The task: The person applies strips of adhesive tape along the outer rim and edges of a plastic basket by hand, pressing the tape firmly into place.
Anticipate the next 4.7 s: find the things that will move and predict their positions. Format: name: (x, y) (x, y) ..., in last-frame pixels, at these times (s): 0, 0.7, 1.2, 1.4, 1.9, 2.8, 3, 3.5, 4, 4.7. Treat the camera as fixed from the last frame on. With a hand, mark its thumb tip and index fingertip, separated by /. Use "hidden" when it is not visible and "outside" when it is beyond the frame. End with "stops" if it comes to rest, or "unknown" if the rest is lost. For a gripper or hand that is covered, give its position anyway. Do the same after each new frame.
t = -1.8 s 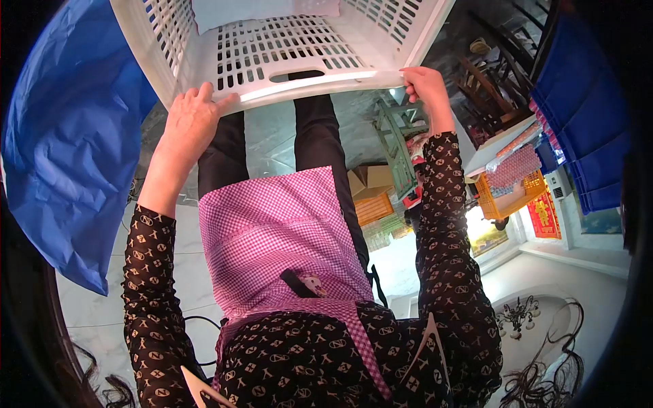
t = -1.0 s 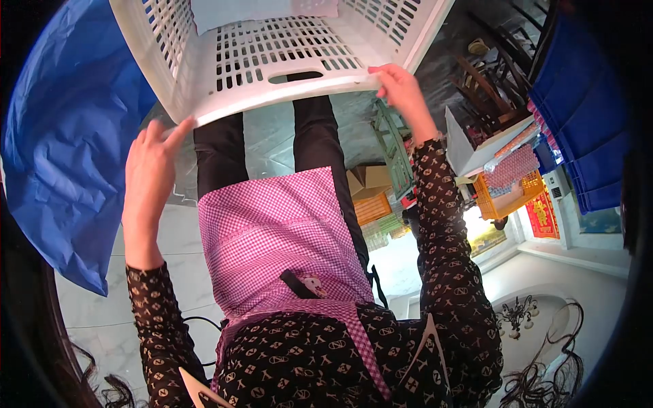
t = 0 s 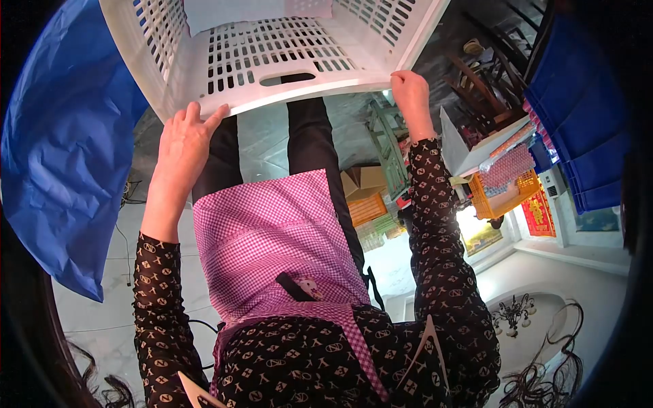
white tape strip: (308, 93) (306, 93) (306, 91) (304, 91) (302, 91) (302, 90) (302, 89) (305, 88) (303, 87) (287, 91)
right hand: (394, 74)/(395, 74) (395, 87)/(392, 77) (395, 80)/(396, 75) (392, 77)/(393, 75) (391, 74)/(391, 74) (394, 76)/(391, 77) (393, 75)/(392, 76) (396, 81)/(392, 73) (381, 91)/(374, 74) (321, 93)/(305, 83)

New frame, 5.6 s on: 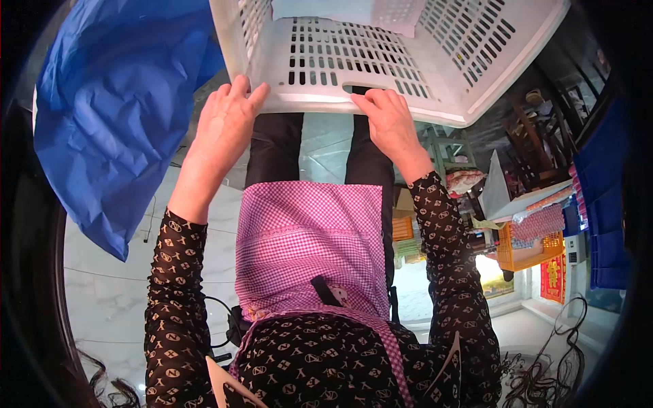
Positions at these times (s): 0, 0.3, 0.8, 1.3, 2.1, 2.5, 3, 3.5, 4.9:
left hand: (244, 108)/(256, 94) (228, 110)/(232, 94) (221, 108)/(232, 86) (235, 104)/(231, 91) (237, 104)/(233, 107) (240, 104)/(234, 107) (248, 104)/(242, 105) (243, 105)/(237, 106) (253, 142)/(254, 136)
right hand: (375, 112)/(357, 96) (351, 111)/(333, 97) (295, 110)/(279, 97) (262, 97)/(265, 94) (257, 102)/(256, 98) (255, 101)/(256, 100) (258, 98)/(257, 97) (254, 100)/(256, 100) (259, 92)/(251, 86)

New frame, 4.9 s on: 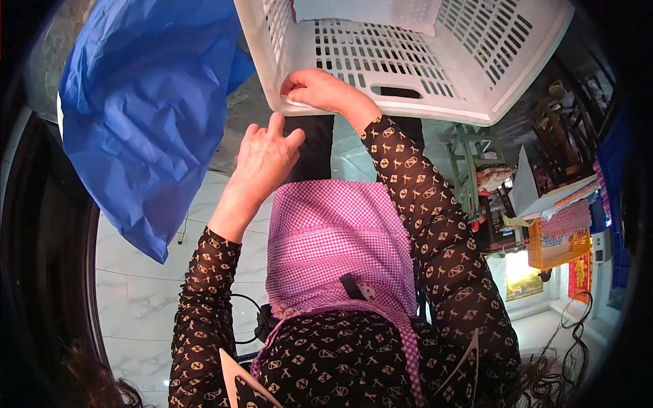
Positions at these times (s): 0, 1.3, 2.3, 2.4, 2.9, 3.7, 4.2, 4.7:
white tape roll: hidden hidden hidden hidden hidden (336, 228) (413, 306) (379, 374)
left hand: (289, 147)/(291, 140) (306, 140)/(307, 140) (312, 136)/(314, 131) (312, 135)/(314, 131) (286, 136)/(286, 132) (336, 232)/(335, 219) (421, 305)/(421, 297) (386, 385)/(397, 382)
right hand: (292, 98)/(284, 92) (289, 96)/(282, 92) (281, 93)/(273, 92) (268, 88)/(259, 87) (354, 110)/(347, 105) (496, 215)/(494, 208) (477, 224)/(472, 222) (377, 366)/(382, 362)

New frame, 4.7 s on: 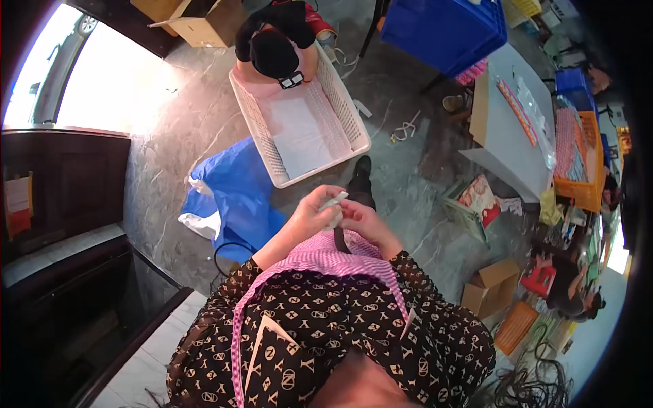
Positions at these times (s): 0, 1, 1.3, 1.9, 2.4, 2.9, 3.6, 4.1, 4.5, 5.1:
white tape roll: (333, 212) (354, 241) (351, 257) (358, 269) (412, 278) (475, 287) (522, 283) (525, 317) (518, 337) hidden
left hand: (337, 207)/(341, 197) (340, 234)/(351, 227) (347, 257)/(353, 251) (358, 273)/(361, 263) (406, 286)/(412, 272) (473, 288)/(478, 274) (521, 285)/(527, 282) (530, 313)/(532, 313) unknown
right hand: (339, 222)/(331, 205) (370, 235)/(362, 220) (370, 255)/(365, 237) (372, 265)/(371, 263) (423, 278)/(424, 274) (483, 288)/(484, 283) (519, 289)/(522, 282) (523, 318)/(524, 316) (517, 339)/(516, 338) (524, 320)/(522, 320)

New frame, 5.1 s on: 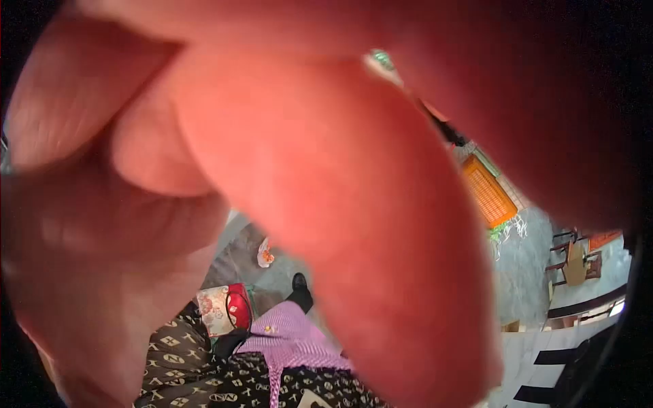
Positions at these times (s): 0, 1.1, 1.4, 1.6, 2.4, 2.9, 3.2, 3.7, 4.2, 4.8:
white tape roll: hidden (373, 85) (369, 67) (368, 69) hidden hidden hidden hidden hidden hidden
left hand: (229, 342)/(250, 14) (260, 83)/(254, 85) (275, 111)/(271, 121) (280, 116)/(276, 126) (275, 107)/(265, 106) (259, 268)/(250, 275) (338, 290)/(340, 300) (336, 333)/(337, 341) outside outside
right hand: (378, 339)/(376, 343) (376, 87)/(375, 88) (371, 67)/(372, 69) (369, 70)/(370, 73) (294, 75)/(276, 89) (232, 186)/(237, 205) (203, 223)/(204, 232) (239, 260)/(242, 257) (246, 305)/(250, 302) (198, 356)/(200, 356)

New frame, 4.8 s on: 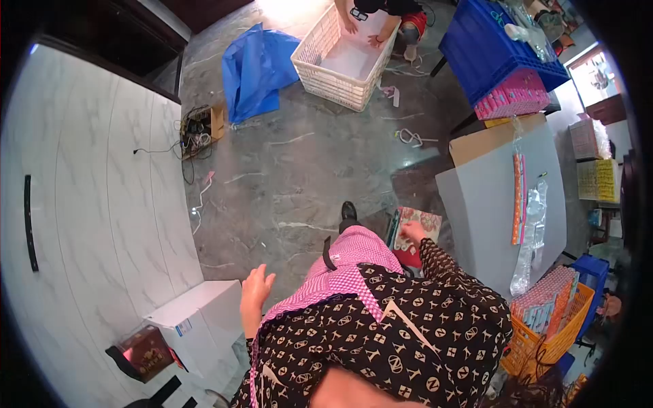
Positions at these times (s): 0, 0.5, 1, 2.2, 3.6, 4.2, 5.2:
left hand: (273, 276)/(263, 266) (266, 187)/(261, 178) (248, 89)/(248, 82) (339, 59)/(339, 60) (364, 83)/(364, 85) stops
right hand: (401, 230)/(400, 233) (405, 185)/(402, 187) (372, 170)/(369, 172) (380, 83)/(378, 86) (371, 82)/(369, 83) stops

